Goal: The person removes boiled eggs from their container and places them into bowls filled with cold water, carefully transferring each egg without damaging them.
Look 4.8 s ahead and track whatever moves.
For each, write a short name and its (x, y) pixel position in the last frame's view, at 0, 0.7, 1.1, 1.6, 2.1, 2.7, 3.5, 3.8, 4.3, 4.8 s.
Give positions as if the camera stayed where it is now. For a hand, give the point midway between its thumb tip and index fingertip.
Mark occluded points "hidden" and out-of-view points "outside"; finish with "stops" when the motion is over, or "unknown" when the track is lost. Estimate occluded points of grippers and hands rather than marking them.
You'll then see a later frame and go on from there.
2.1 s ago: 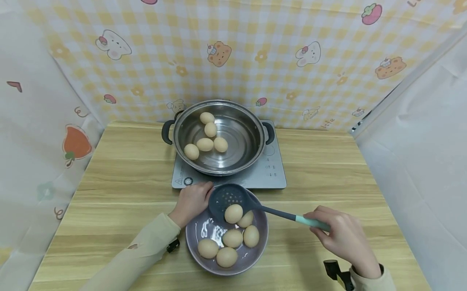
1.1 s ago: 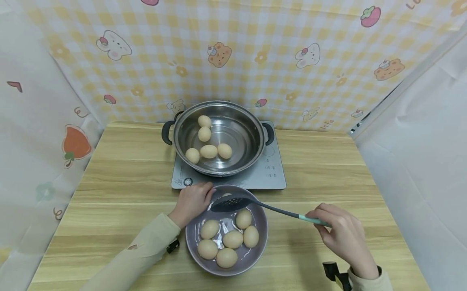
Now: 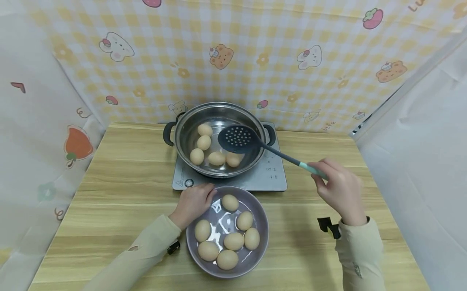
gray slotted spoon with mint handle: (269, 149) (270, 155) (270, 153) (258, 160) (255, 163) (254, 164) (262, 168) (267, 175) (271, 191) (269, 210)
light brown egg: (233, 160) (233, 160) (233, 160) (232, 167) (225, 166) (222, 164) (228, 162) (233, 169) (234, 188) (232, 211)
right hand: (311, 171) (312, 165) (310, 162) (297, 168) (291, 172) (286, 174) (301, 179) (310, 188) (318, 209) (316, 229)

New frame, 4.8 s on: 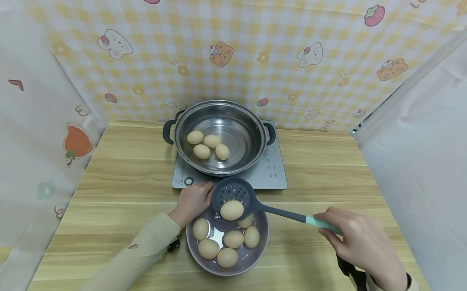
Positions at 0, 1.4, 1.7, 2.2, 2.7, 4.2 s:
gray slotted spoon with mint handle: (269, 209) (263, 213) (262, 213) (263, 212) (263, 203) (254, 157)
light brown egg: (232, 210) (232, 220) (232, 221) (235, 222) (232, 219) (232, 219)
right hand: (315, 228) (300, 227) (300, 224) (304, 219) (311, 212) (295, 164)

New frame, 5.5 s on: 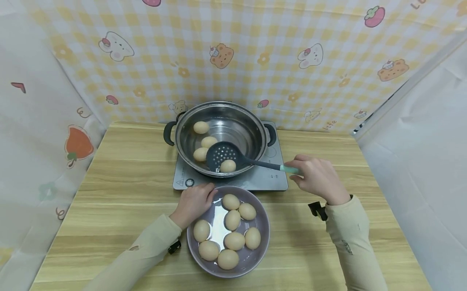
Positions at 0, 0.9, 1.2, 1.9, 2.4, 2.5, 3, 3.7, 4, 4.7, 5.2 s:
gray slotted spoon with mint handle: (254, 162) (255, 164) (257, 165) (259, 169) (262, 179) (262, 187) (264, 208) (260, 211) (259, 212) (259, 209) (256, 157)
light brown egg: (228, 167) (218, 158) (217, 156) (219, 159) (218, 172) (218, 184) (220, 214) (220, 225) (220, 227) stops
right hand: (288, 171) (289, 172) (293, 173) (298, 178) (303, 192) (306, 200) (308, 220) (302, 220) (300, 218) (303, 213) (296, 178)

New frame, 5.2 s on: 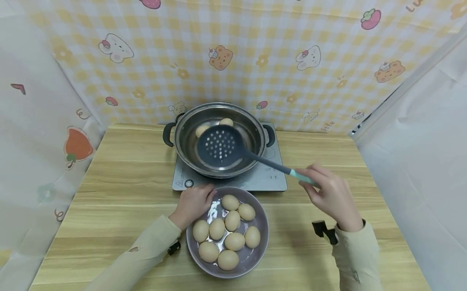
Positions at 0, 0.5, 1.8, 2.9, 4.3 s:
gray slotted spoon with mint handle: (255, 158) (250, 135) (233, 144) (238, 161) (242, 166)
light brown egg: (203, 147) (203, 147) (203, 147) (208, 165) (210, 163)
right hand: (295, 178) (283, 151) (268, 155) (273, 173) (275, 174)

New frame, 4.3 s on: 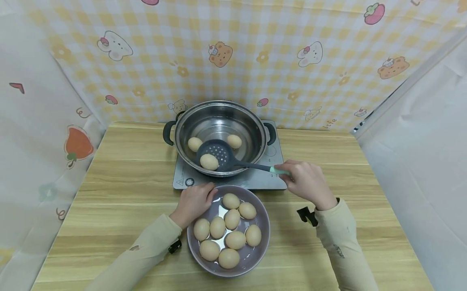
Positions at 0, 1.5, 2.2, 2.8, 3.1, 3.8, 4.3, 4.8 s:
gray slotted spoon with mint handle: (243, 165) (270, 171) (281, 194) (280, 204) (280, 205) (281, 197) (274, 169) (258, 153)
light brown egg: (209, 162) (230, 163) (241, 195) (244, 212) (248, 223) stops
right hand: (276, 172) (317, 188) (324, 211) (324, 218) (324, 217) (324, 211) (315, 190) (294, 171)

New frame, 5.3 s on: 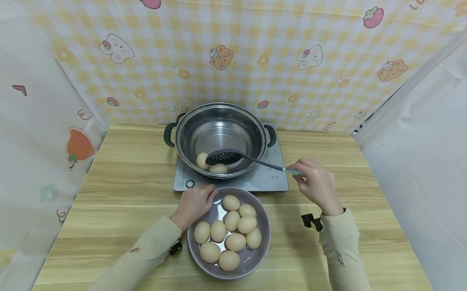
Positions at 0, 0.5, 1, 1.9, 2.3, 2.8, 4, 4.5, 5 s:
gray slotted spoon with mint handle: (254, 160) (251, 163) (250, 163) (249, 164) (250, 163) (260, 165) (265, 204) (263, 209) (263, 210)
light brown egg: (218, 169) (219, 170) (218, 168) (211, 164) (213, 161) (219, 158) (222, 202) (223, 213) (229, 225)
right hand: (289, 173) (286, 174) (286, 173) (283, 172) (284, 172) (296, 176) (308, 220) (302, 223) (303, 223)

